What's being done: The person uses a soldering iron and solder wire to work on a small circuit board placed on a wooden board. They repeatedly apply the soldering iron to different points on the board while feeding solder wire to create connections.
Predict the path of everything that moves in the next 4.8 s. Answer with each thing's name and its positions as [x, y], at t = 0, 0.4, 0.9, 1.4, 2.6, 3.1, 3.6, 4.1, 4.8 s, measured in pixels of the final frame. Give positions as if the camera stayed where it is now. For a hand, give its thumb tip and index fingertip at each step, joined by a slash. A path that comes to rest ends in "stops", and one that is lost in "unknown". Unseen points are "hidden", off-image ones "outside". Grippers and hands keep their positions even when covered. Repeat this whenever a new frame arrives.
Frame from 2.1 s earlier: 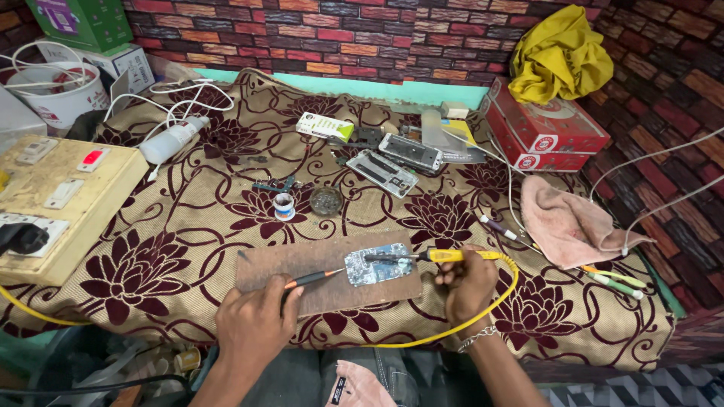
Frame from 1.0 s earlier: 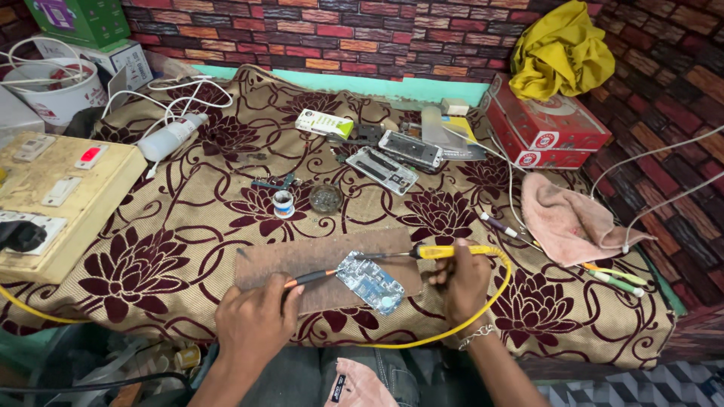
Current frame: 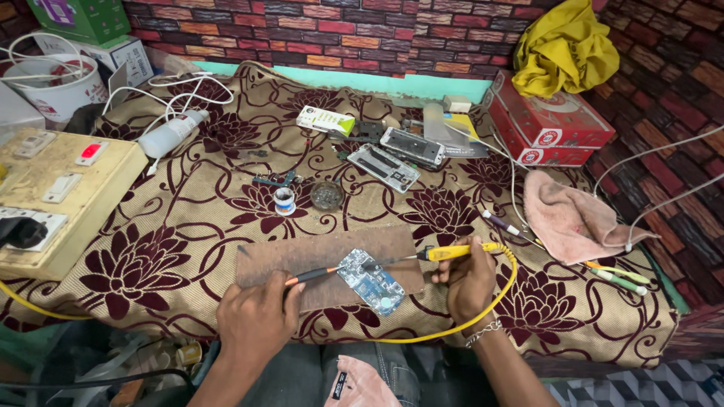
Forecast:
yellow soldering iron: [433, 254] [440, 260] [434, 254] [428, 250] [425, 250] [412, 250] [424, 246] [446, 256] [431, 253]
small blue circuit board: [370, 282] [370, 282] [370, 282] [370, 278] [374, 265] stops
right hand: [481, 237]/[457, 246] [487, 240]/[464, 250] [475, 235]/[457, 253] [469, 234]/[450, 250] [468, 238]/[448, 249] [449, 239]/[432, 255] [474, 234]/[448, 244] [504, 245]/[474, 249] [477, 239]/[454, 257]

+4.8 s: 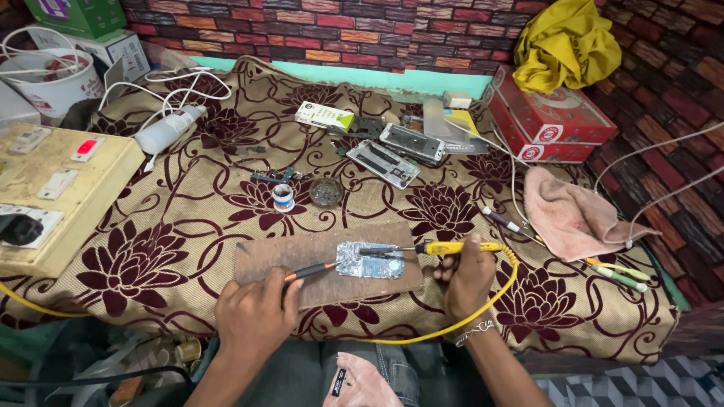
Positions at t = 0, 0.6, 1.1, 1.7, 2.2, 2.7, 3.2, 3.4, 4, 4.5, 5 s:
yellow soldering iron: [431, 249] [417, 246] [421, 246] [411, 246] [431, 240] [416, 249] [436, 252] [430, 251] [428, 262] [418, 256] [426, 250]
small blue circuit board: [370, 260] [369, 261] [366, 265] [361, 266] [373, 260] [372, 260] [373, 260] [374, 260] [375, 256] [376, 260] [385, 249]
right hand: [477, 235]/[453, 253] [456, 232]/[436, 254] [467, 235]/[445, 241] [453, 238]/[430, 250] [476, 233]/[448, 242] [462, 235]/[440, 241] [497, 233]/[462, 245] [491, 234]/[460, 239] [480, 230]/[452, 245] [473, 231]/[447, 246] [480, 234]/[452, 244]

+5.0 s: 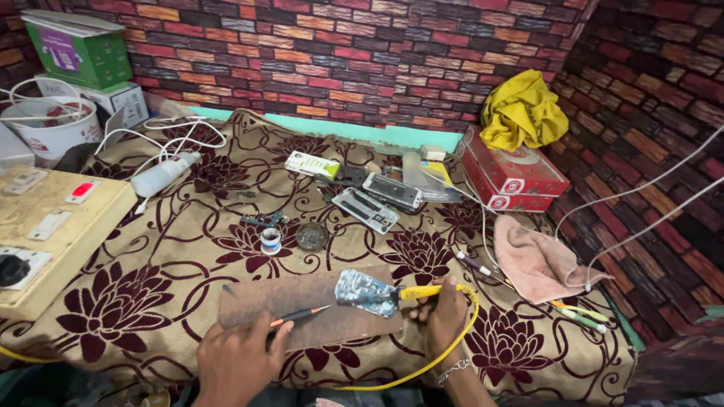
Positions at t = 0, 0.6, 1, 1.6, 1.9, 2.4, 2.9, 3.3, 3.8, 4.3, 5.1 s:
yellow soldering iron: [405, 294] [410, 288] [415, 286] [428, 284] [420, 285] [387, 286] [387, 287] [401, 287] [400, 287] [391, 286] [375, 291]
small blue circuit board: [366, 293] [374, 304] [373, 304] [373, 303] [371, 307] [359, 303] [356, 307] [352, 304] [350, 306] [347, 299] [330, 304]
right hand: [453, 279]/[429, 288] [465, 279]/[437, 287] [471, 280]/[443, 283] [487, 286]/[460, 291] [472, 280]/[450, 287] [433, 275]/[415, 290] [436, 274]/[416, 284] [452, 274]/[428, 285] [452, 274]/[428, 281] [439, 276]/[420, 282] [414, 288]/[404, 289]

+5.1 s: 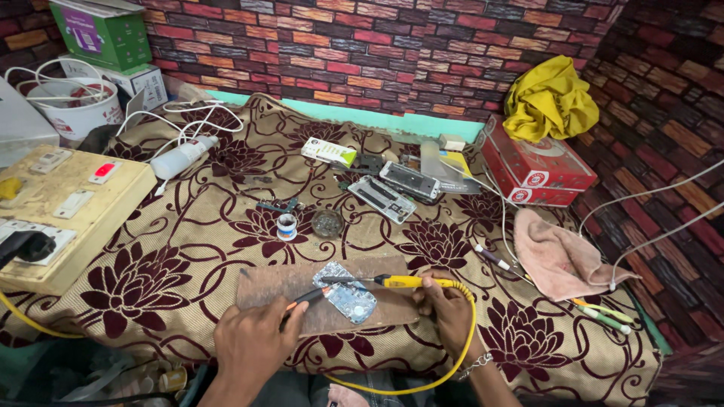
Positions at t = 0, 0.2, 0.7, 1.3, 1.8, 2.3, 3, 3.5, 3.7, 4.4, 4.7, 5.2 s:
yellow soldering iron: [390, 282] [390, 281] [386, 283] [410, 285] [409, 286] [413, 292] [416, 272] [417, 278] [432, 280] [437, 289] [429, 287] [427, 293]
black and orange precision screwdriver: [308, 296] [309, 295] [307, 295] [307, 295] [298, 285] [298, 291] [303, 300] [300, 292] [300, 291] [301, 295] [299, 305] [284, 300]
small blue circuit board: [345, 293] [345, 292] [342, 288] [342, 291] [341, 290] [345, 300] [353, 278] [350, 286] stops
left hand: [302, 306]/[284, 309] [301, 306]/[284, 304] [300, 304]/[283, 312] [298, 306]/[280, 314] [290, 299]/[275, 308] [291, 301]/[272, 311] [293, 307]/[274, 316] [292, 300]/[274, 311] [291, 300]/[274, 310] [292, 308]/[277, 310] [275, 320]/[276, 300] [267, 314]/[256, 282]
right hand: [430, 280]/[420, 281] [429, 280]/[418, 280] [420, 285]/[414, 283] [458, 270]/[440, 281] [450, 272]/[442, 284] [454, 273]/[444, 281] [464, 267]/[445, 282] [470, 268]/[450, 283] [488, 272]/[465, 281] [482, 278]/[470, 288] [481, 274]/[462, 287] [459, 294]/[456, 288]

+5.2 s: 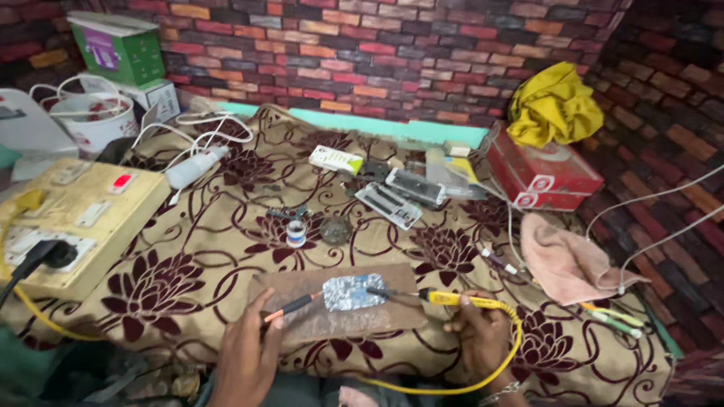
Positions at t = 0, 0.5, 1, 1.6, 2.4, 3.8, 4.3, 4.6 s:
yellow soldering iron: [434, 297] [447, 312] [434, 327] [436, 333] [424, 337] stops
black and orange precision screwdriver: [295, 305] [295, 312] [309, 326] [305, 325] [306, 325] [309, 326] [302, 321] [299, 323]
left hand: [279, 319]/[268, 288] [284, 335]/[280, 314] [307, 356]/[296, 326] [298, 342]/[288, 328] [302, 348]/[295, 320] [302, 339]/[299, 321] [299, 333]/[291, 312] [297, 338]/[292, 313]
right hand: [466, 298]/[463, 293] [472, 337]/[478, 319] [447, 356]/[456, 339] [439, 358]/[445, 338] [429, 364]/[434, 343] [424, 365]/[430, 348] [431, 362]/[439, 342] [435, 361]/[440, 340]

